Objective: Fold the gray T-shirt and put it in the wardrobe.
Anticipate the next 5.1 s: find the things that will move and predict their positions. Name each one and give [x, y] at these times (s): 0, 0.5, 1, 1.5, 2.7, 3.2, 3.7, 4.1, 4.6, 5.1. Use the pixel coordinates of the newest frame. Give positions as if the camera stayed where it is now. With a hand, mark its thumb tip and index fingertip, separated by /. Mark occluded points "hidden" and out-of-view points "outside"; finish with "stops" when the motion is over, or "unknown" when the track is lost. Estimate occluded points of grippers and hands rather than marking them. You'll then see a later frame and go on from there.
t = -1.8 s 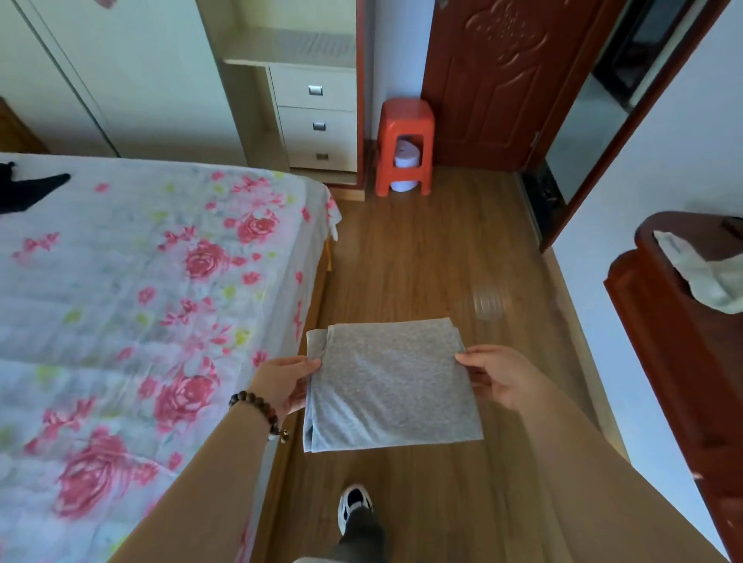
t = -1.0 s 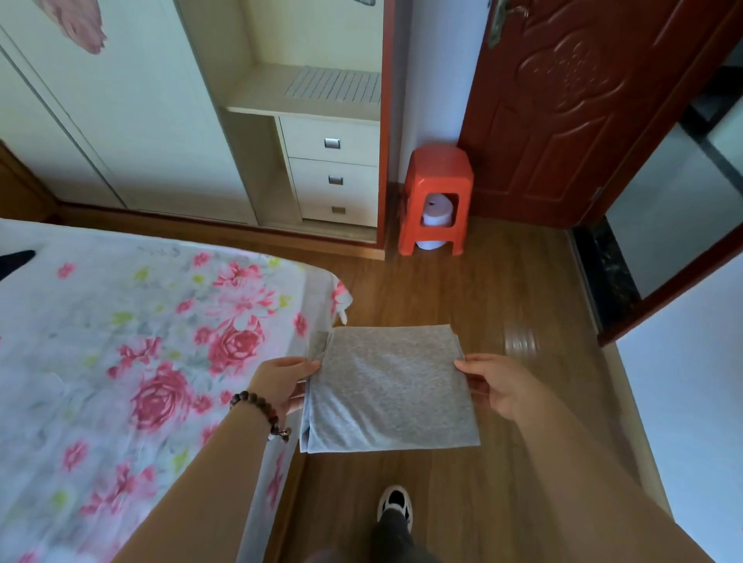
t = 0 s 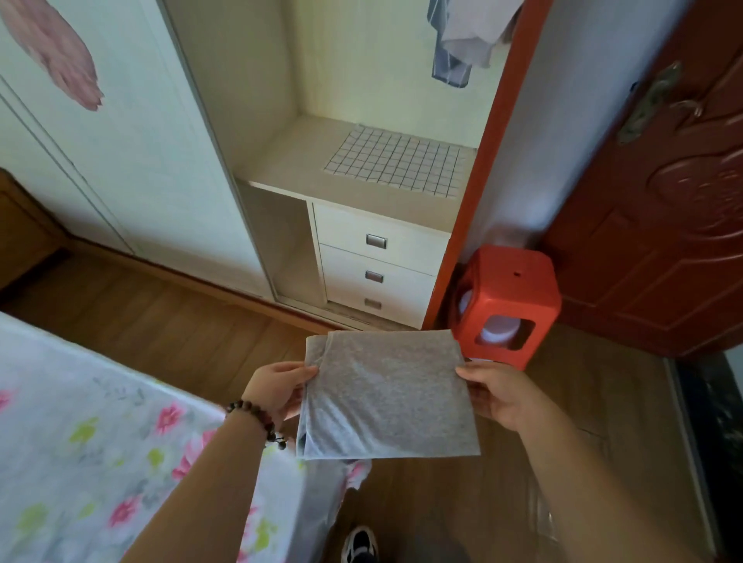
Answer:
folded gray T-shirt: [389, 395] [376, 281] [354, 220] [335, 171] [370, 144] stops
left hand: [319, 372]/[317, 372] [328, 262]/[326, 265] [311, 201]/[309, 207] [302, 148]/[301, 152] [346, 128]/[344, 128] [351, 115]/[351, 118] [361, 131]/[361, 121] [361, 132]/[358, 121] [350, 135]/[347, 127] [342, 103]/[344, 104]
right hand: [453, 373]/[450, 367] [423, 258]/[421, 257] [394, 198]/[393, 199] [371, 160]/[371, 161] [396, 140]/[398, 142] [391, 122]/[393, 126] [375, 133]/[388, 128] [363, 127]/[371, 125] [365, 139]/[379, 137] [381, 104]/[376, 114]

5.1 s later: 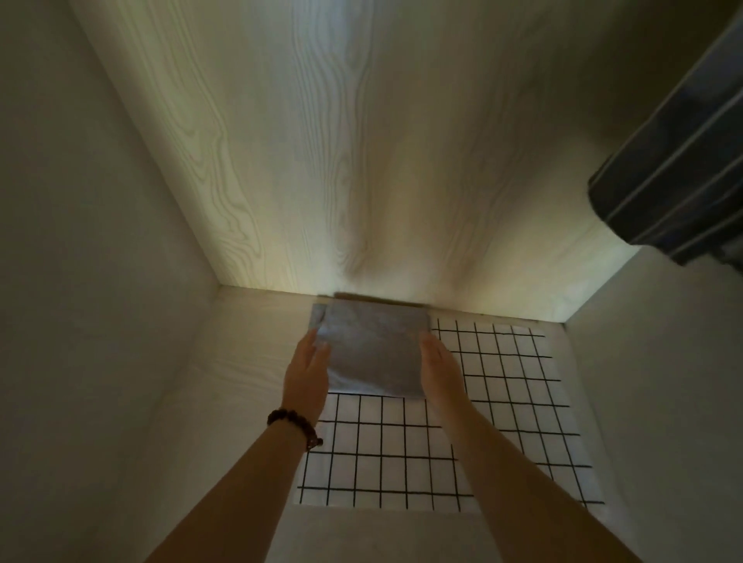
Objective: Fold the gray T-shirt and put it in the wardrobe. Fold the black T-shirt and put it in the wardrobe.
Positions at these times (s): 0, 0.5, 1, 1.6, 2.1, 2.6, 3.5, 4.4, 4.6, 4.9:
left hand: [329, 340]/[327, 327] [274, 484]/[280, 444] outside unknown
right hand: [422, 333]/[409, 347] [458, 442]/[433, 430] outside outside unknown

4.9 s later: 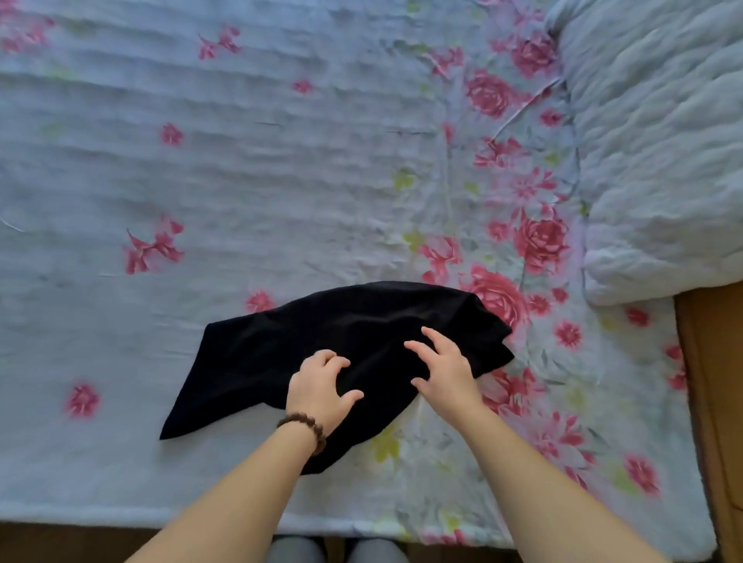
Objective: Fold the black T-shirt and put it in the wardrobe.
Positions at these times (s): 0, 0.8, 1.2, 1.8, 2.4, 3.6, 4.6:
black T-shirt with pink lettering: [354, 354] [341, 344] [295, 298] [296, 279] [310, 286] [314, 272] [273, 247]
left hand: [363, 385]/[348, 355] [316, 353]/[317, 345] [226, 248]/[224, 242] [258, 213]/[254, 198] [299, 246]/[304, 229] [326, 254]/[317, 235] [200, 144]/[186, 144]
right hand: [415, 377]/[408, 338] [420, 312]/[410, 307] [348, 225]/[344, 222] [335, 198]/[331, 190] [367, 269]/[368, 241] [402, 201]/[400, 210] [400, 103]/[403, 108]

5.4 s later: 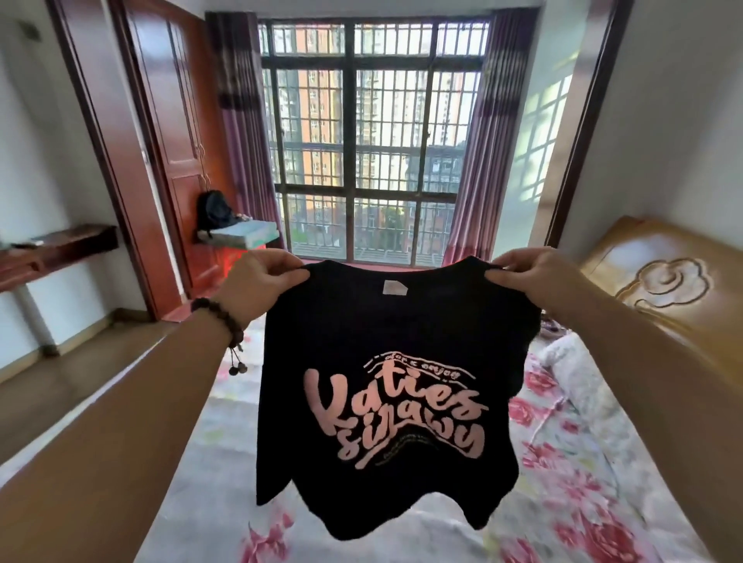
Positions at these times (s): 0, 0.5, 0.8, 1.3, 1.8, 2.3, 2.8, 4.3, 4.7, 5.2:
black T-shirt with pink lettering: [392, 439] [343, 488] [234, 548] outside outside outside outside outside outside outside
left hand: [305, 274]/[306, 275] [226, 329]/[229, 331] [171, 317]/[175, 315] [332, 392]/[330, 394] [491, 490]/[489, 488] [551, 541]/[549, 540] [572, 538]/[574, 539] outside outside outside
right hand: [483, 275]/[484, 273] [401, 337]/[406, 346] [301, 404]/[302, 410] [407, 497]/[404, 504] outside outside outside outside outside outside

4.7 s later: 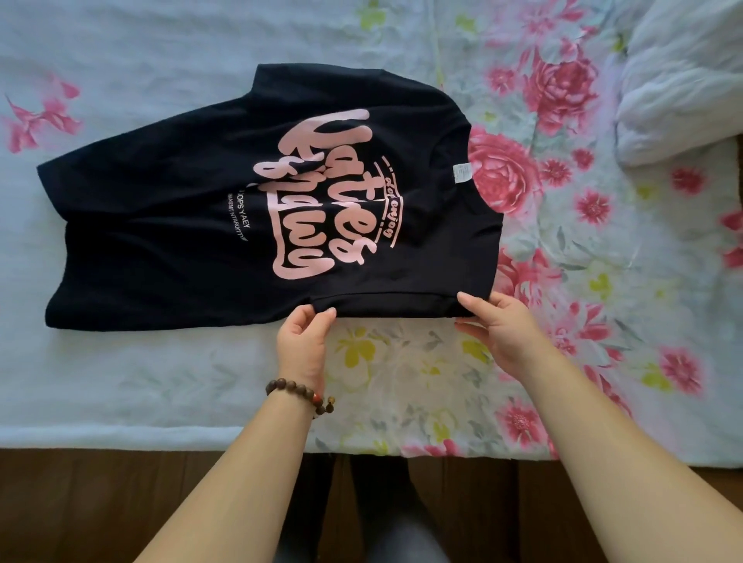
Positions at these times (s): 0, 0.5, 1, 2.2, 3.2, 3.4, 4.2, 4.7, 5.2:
black T-shirt with pink lettering: [276, 209] [277, 216] [275, 218] [276, 214] [273, 206] [268, 181] [279, 174] [271, 178] [277, 202]
left hand: [336, 309]/[329, 319] [353, 334]/[335, 327] [346, 383]/[351, 381] [360, 301]/[346, 266] [282, 38]/[284, 35] outside [299, 21]/[281, 20] [295, 25]/[287, 8] [341, 95]/[327, 69]
right hand: [459, 295]/[452, 291] [448, 325]/[443, 316] [437, 353]/[429, 340] [432, 297]/[452, 267] [342, 63]/[344, 30] [320, 30]/[325, 14] [375, 3]/[387, 18] [395, 52]/[413, 59] [440, 93]/[453, 85]

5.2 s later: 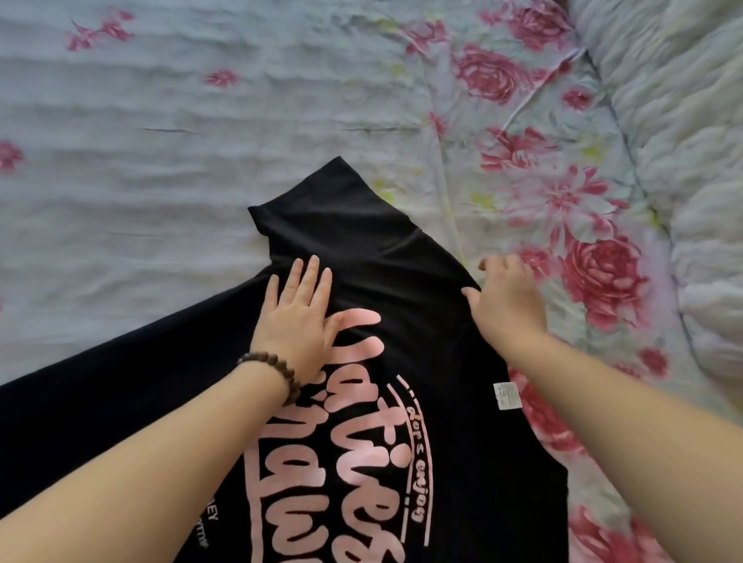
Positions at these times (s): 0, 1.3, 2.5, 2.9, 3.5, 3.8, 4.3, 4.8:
black T-shirt with pink lettering: [255, 470] [171, 494] [133, 474] [154, 432] [163, 426] [187, 424] [213, 411] [220, 418]
left hand: [345, 306]/[327, 266] outside outside [41, 316]/[16, 310] outside [3, 254]/outside [20, 250]/[16, 250] [71, 313]/[94, 290]
right hand: [466, 287]/[481, 277] [36, 382]/[26, 338] [65, 302]/[57, 299] [69, 277]/[65, 273] [130, 281]/[151, 278] [208, 268]/[206, 263] [250, 230]/[250, 227] [148, 284]/[179, 250]

